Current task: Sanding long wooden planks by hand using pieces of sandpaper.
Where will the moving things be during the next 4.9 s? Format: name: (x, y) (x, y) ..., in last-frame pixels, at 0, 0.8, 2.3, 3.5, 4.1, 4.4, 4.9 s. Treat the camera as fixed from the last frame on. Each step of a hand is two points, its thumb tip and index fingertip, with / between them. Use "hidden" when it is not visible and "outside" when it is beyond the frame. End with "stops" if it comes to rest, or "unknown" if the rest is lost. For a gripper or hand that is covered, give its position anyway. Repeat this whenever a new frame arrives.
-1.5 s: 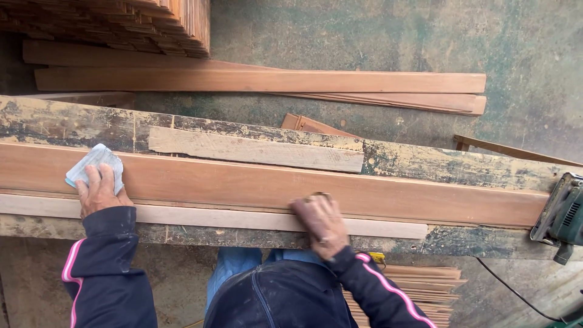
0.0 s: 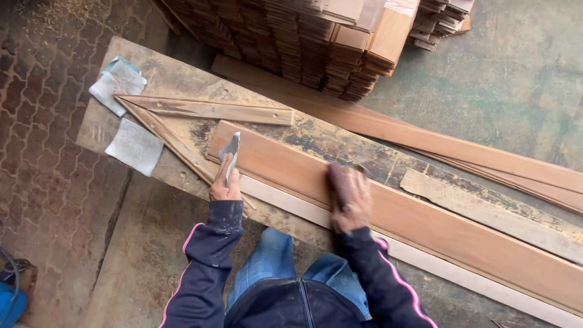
folded light blue sandpaper: (231, 153) (157, 168) (145, 163) (197, 137) (256, 152) (258, 153) (332, 181)
curled maroon sandpaper: (343, 184) (212, 136) (291, 185) (424, 247) (444, 232) (324, 195) (429, 224)
left hand: (234, 170)/(229, 155) (154, 177)/(158, 169) (140, 174)/(144, 166) (190, 148)/(193, 134) (252, 180)/(261, 151) (252, 181)/(261, 148) (344, 204)/(334, 174)
right hand: (337, 192)/(336, 168) (235, 147)/(205, 124) (298, 196)/(280, 177) (408, 244)/(430, 250) (424, 227)/(445, 232) (321, 220)/(329, 190) (423, 242)/(434, 218)

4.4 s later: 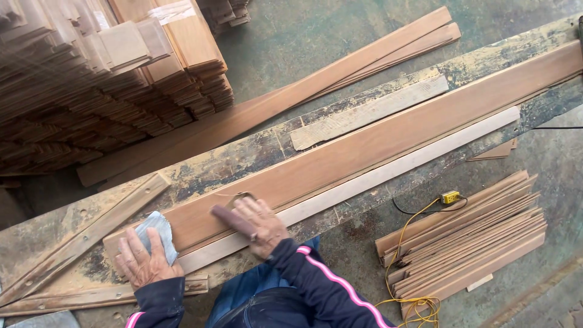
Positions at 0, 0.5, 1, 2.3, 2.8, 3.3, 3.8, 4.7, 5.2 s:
folded light blue sandpaper: (153, 235) (238, 196) (238, 195) (240, 193) (271, 187) (487, 106) (538, 78) (517, 93) (552, 71)
curled maroon sandpaper: (236, 216) (331, 159) (427, 108) (353, 171) (463, 101) (573, 62) (582, 57) outside outside
left hand: (172, 261)/(150, 230) (266, 202)/(235, 189) (267, 202)/(231, 191) (270, 199)/(234, 188) (296, 184)/(258, 181) (487, 122)/(489, 96) (538, 92)/(548, 68) (514, 107)/(524, 82) (546, 85)/(558, 62)
right hand: (254, 236)/(234, 210) (340, 176)/(329, 153) (418, 116)/(434, 99) (375, 181)/(363, 155) (456, 112)/(472, 92) (560, 72)/(576, 70) (574, 61)/outside outside (578, 58)/outside

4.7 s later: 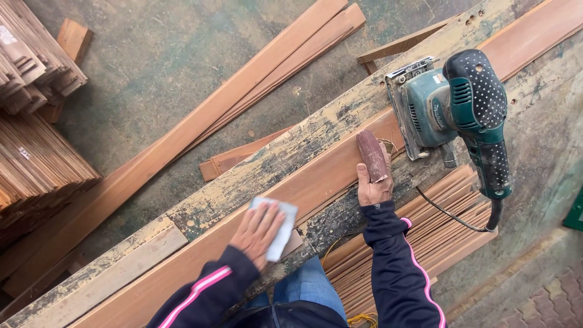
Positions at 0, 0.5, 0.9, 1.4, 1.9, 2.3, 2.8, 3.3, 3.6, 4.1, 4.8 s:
folded light blue sandpaper: (272, 226) (327, 181) (146, 309) outside outside outside outside outside outside outside outside
curled maroon sandpaper: (373, 156) (371, 156) (217, 259) (194, 302) (202, 296) (239, 261) (250, 249) (275, 233) (175, 324) (166, 321) outside
left hand: (270, 244)/(279, 210) (322, 201)/(332, 170) (174, 317)/(149, 296) outside outside outside outside outside outside outside outside
right hand: (360, 164)/(380, 145) (355, 164)/(369, 145) (231, 268)/(207, 248) (224, 299)/(179, 299) (227, 290)/(184, 297) (250, 258)/(223, 264) (268, 254)/(230, 251) (269, 243)/(260, 226) outside/(162, 317) outside/(162, 311) outside

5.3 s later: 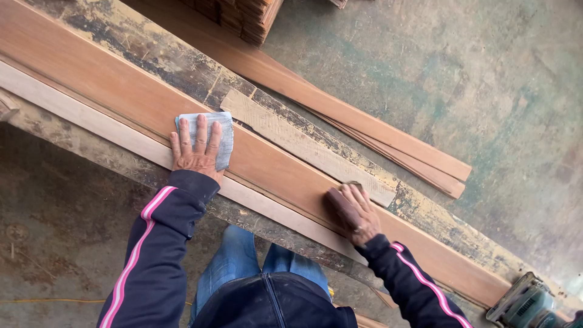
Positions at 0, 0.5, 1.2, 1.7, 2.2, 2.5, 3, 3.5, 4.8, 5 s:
folded light blue sandpaper: (206, 138) (202, 141) (52, 72) (60, 55) (53, 42) (220, 141) (238, 143) (320, 197) (259, 168) (255, 167)
curled maroon sandpaper: (343, 206) (364, 242) (252, 189) (259, 175) (140, 88) (336, 196) (412, 226) (461, 267) (382, 232) (321, 188)
left hand: (225, 168)/(217, 124) (219, 168)/(209, 128) (85, 104)/(48, 57) (95, 94)/(56, 37) (89, 85)/(51, 28) (219, 163)/(225, 125) (253, 169)/(247, 132) (315, 213)/(332, 188) (273, 191)/(267, 157) (269, 192)/(264, 154)
right hand: (337, 220)/(337, 196) (376, 252)/(356, 232) (267, 205)/(239, 177) (254, 185)/(253, 162) (154, 111)/(135, 72) (319, 195)/(339, 193) (400, 223)/(413, 214) (486, 278)/(472, 262) (399, 244)/(391, 220) (349, 201)/(336, 177)

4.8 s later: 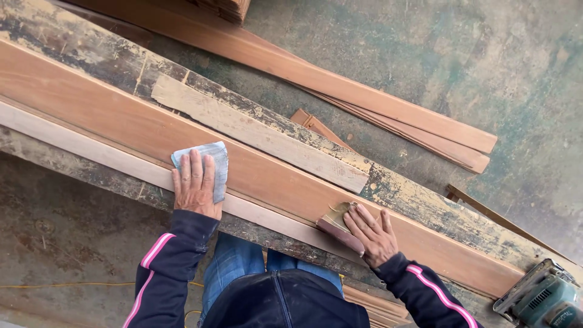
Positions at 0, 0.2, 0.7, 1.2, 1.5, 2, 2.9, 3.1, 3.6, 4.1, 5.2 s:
folded light blue sandpaper: (201, 169) (197, 169) (196, 169) (194, 170) (195, 169) (193, 169) outside outside (23, 54) (30, 59) (32, 60)
curled maroon sandpaper: (341, 227) (270, 185) (286, 193) (332, 216) (327, 208) (275, 214) (318, 226) (245, 187) (320, 212) (379, 243) (367, 245)
left hand: (222, 191)/(207, 158) (218, 193)/(202, 155) (216, 193)/(200, 155) (216, 194)/(199, 156) (216, 191)/(201, 156) (211, 191)/(196, 158) outside outside (58, 93)/(16, 43) (62, 94)/(24, 50) (54, 93)/(21, 56)
right hand: (361, 239)/(348, 214) (304, 196)/(283, 173) (311, 204)/(290, 180) (356, 225)/(335, 202) (358, 220)/(331, 194) (302, 223)/(278, 203) (294, 226)/(300, 213) (236, 196)/(248, 183) (303, 213)/(318, 220) (358, 236)/(366, 243) (360, 246)/(379, 243)

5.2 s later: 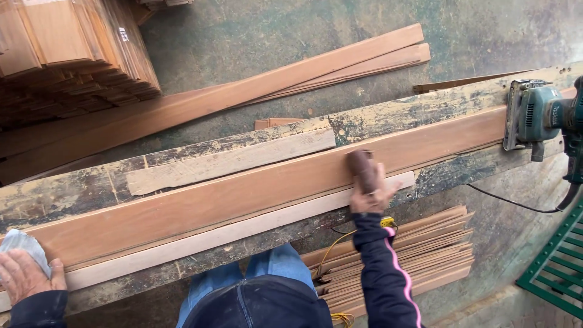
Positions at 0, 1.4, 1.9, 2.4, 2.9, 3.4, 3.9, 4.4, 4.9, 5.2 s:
folded light blue sandpaper: (24, 251) outside outside outside outside outside outside outside outside outside
curled maroon sandpaper: (362, 170) (124, 236) (104, 243) outside (51, 265) (40, 274) outside outside outside outside
left hand: (60, 261)/(13, 255) outside outside outside outside outside outside outside outside outside
right hand: (358, 175)/(368, 162) (130, 243)/(118, 231) (123, 256)/(97, 239) (32, 279)/outside (82, 263)/(35, 256) (64, 258)/(19, 266) outside outside outside (4, 304)/outside

